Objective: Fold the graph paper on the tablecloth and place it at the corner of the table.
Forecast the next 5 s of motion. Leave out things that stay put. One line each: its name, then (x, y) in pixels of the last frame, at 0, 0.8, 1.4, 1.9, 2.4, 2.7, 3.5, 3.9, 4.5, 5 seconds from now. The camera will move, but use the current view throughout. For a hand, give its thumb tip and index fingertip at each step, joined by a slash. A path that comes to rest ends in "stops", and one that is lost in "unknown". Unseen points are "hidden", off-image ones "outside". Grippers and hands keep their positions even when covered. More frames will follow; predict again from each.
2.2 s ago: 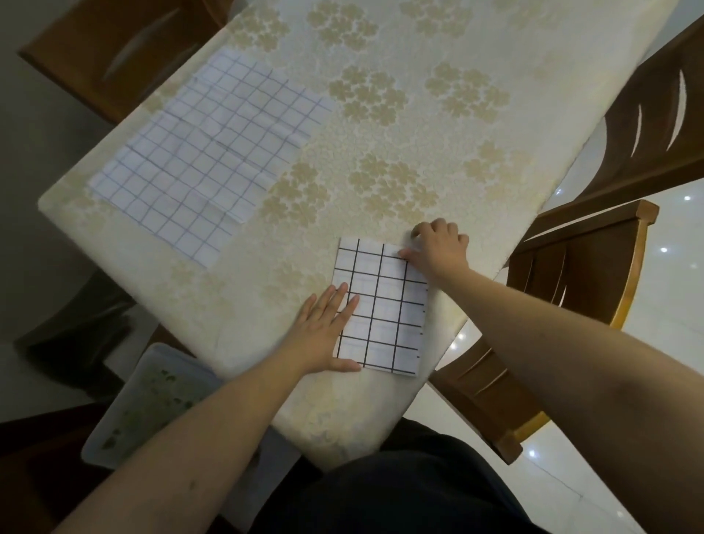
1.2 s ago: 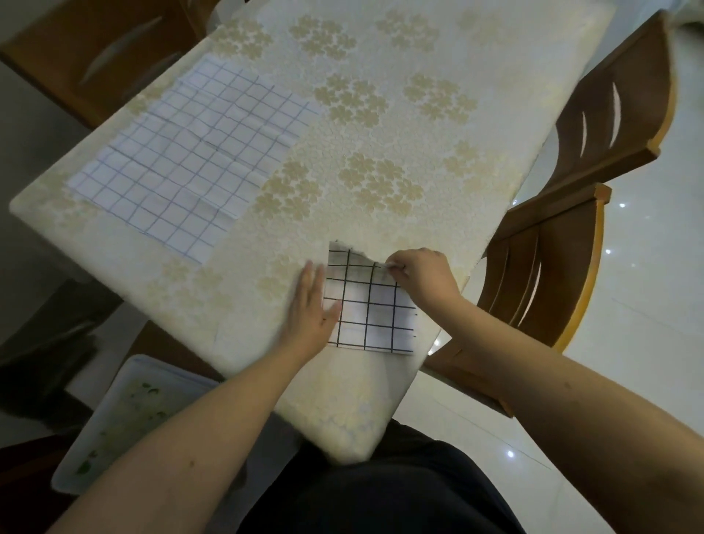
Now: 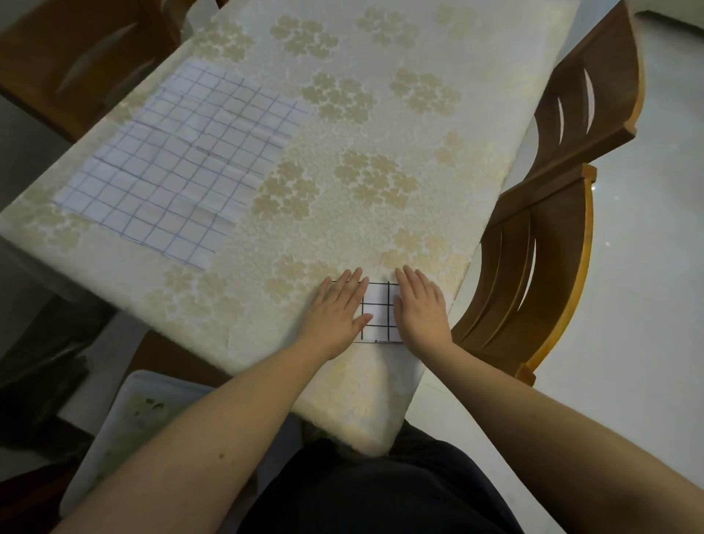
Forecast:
folded black-grid paper: (376, 313) (376, 313) (371, 319) (355, 355) (444, 398) (616, 474) outside outside outside outside
left hand: (368, 312)/(361, 276) (348, 292)/(352, 275) (338, 294)/(330, 289) (307, 338)/(314, 327) (388, 379)/(392, 361) (544, 435)/(553, 406) outside outside outside outside
right hand: (399, 294)/(401, 270) (397, 296)/(402, 276) (401, 303)/(412, 308) (406, 331)/(395, 326) (502, 423)/(490, 400) (701, 516)/(678, 486) outside outside outside outside

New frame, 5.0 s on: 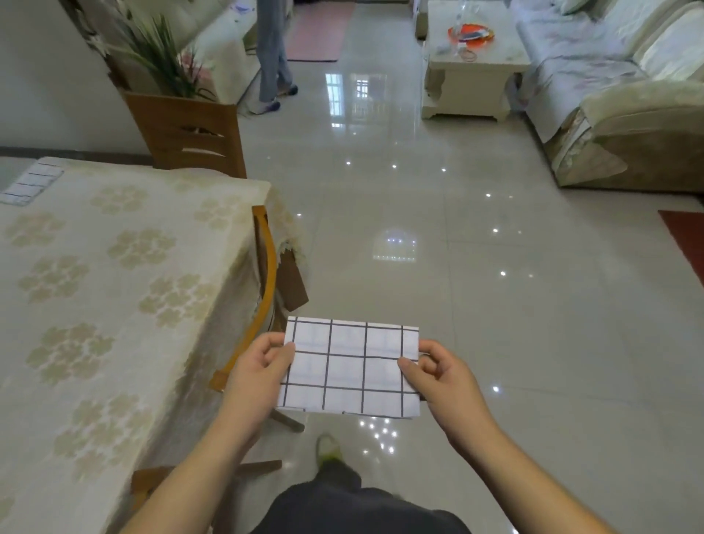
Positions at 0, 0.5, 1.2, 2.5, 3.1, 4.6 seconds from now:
folded black-grid paper: (350, 368) (331, 233) (359, 153) (289, 64) (265, 35) (115, 32)
left hand: (294, 343)/(302, 345) (285, 219)/(289, 226) (325, 146)/(322, 148) (264, 70)/(265, 68) (244, 44)/(245, 45) (101, 38)/(100, 43)
right hand: (399, 360)/(395, 353) (368, 224)/(364, 216) (386, 143)/(382, 139) (306, 52)/(303, 43) (274, 23)/(270, 17) (115, 20)/(110, 22)

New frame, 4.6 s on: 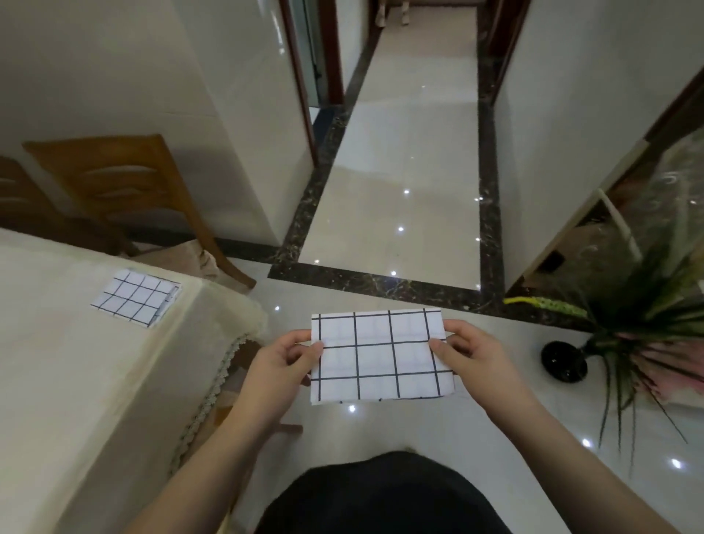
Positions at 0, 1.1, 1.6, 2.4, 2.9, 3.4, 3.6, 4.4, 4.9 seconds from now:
folded black-grid paper: (380, 356) (232, 220) (199, 187) (139, 248) (135, 279) (134, 295) (134, 297) (137, 298) (146, 302)
left hand: (321, 344)/(321, 336) (183, 235)/(186, 229) (169, 209)/(165, 205) (132, 275)/(127, 281) (144, 304)/(145, 306) (153, 307)/(156, 307) (150, 310)/(155, 309) (140, 289)/(132, 324) (149, 288)/(142, 327)
right hand: (431, 341)/(426, 327) (251, 191)/(244, 185) (207, 159)/(199, 157) (123, 224)/(116, 226) (108, 263)/(107, 268) (98, 290)/(100, 292) (101, 293)/(104, 296) (121, 297)/(104, 319) (133, 303)/(107, 324)

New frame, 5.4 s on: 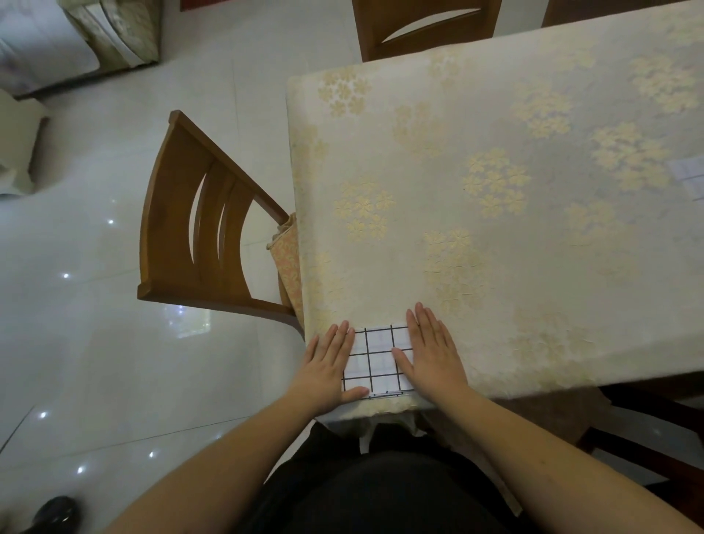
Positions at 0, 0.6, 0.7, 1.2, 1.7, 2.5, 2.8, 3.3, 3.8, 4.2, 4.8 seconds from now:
left hand: (368, 385)/(349, 327) (277, 357)/(268, 326) (240, 372)/(233, 340) (35, 465)/(56, 440) outside outside outside (31, 69)/(50, 62) outside outside outside
right hand: (395, 346)/(414, 308) (301, 352)/(303, 312) (265, 365)/(266, 322) (64, 451)/(79, 394) outside/(2, 358) outside/(20, 193) outside/(19, 142) (48, 69)/(67, 58) outside outside outside

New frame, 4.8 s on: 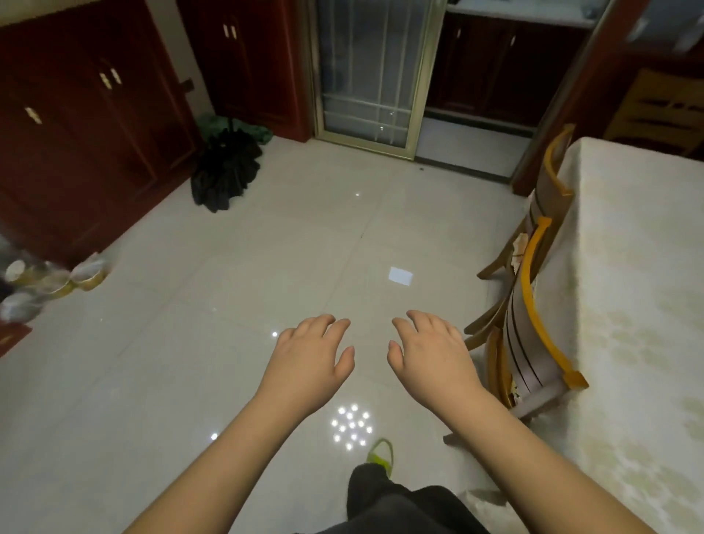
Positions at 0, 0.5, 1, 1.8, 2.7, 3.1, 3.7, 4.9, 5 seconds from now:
left hand: (352, 347)/(347, 319) (405, 212)/(402, 201) (407, 132)/(406, 136) (483, 101)/(478, 108) (537, 65)/(535, 74) (585, 63)/(585, 70) (662, 63)/(668, 75) outside outside
right hand: (392, 337)/(394, 316) (436, 218)/(437, 209) (428, 159)/(430, 154) (501, 114)/(509, 106) (551, 74)/(554, 84) (590, 73)/(593, 84) (660, 75)/(671, 86) outside outside

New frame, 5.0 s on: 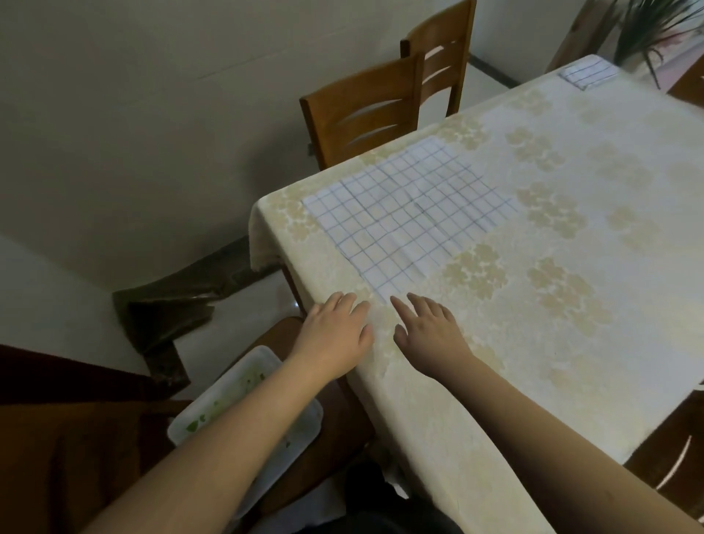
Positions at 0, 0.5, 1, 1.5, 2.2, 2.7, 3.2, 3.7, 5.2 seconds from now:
large grid paper sheet: (410, 214) (410, 214) (411, 215) (410, 216) (436, 303) (475, 377) (476, 371) (480, 377) (480, 406)
left hand: (368, 321)/(366, 296) (370, 301)/(364, 280) (374, 331)/(373, 308) (342, 346)/(342, 322) (394, 458)/(400, 420) (435, 523)/(448, 478) (429, 483)/(441, 441) (409, 489)/(440, 457) (403, 379)/(390, 383)
right hand: (398, 323)/(395, 292) (387, 315)/(386, 289) (394, 326)/(392, 301) (380, 318)/(384, 296) (457, 451)/(471, 415) outside/(545, 531) outside/(509, 488) outside outside/(618, 520)

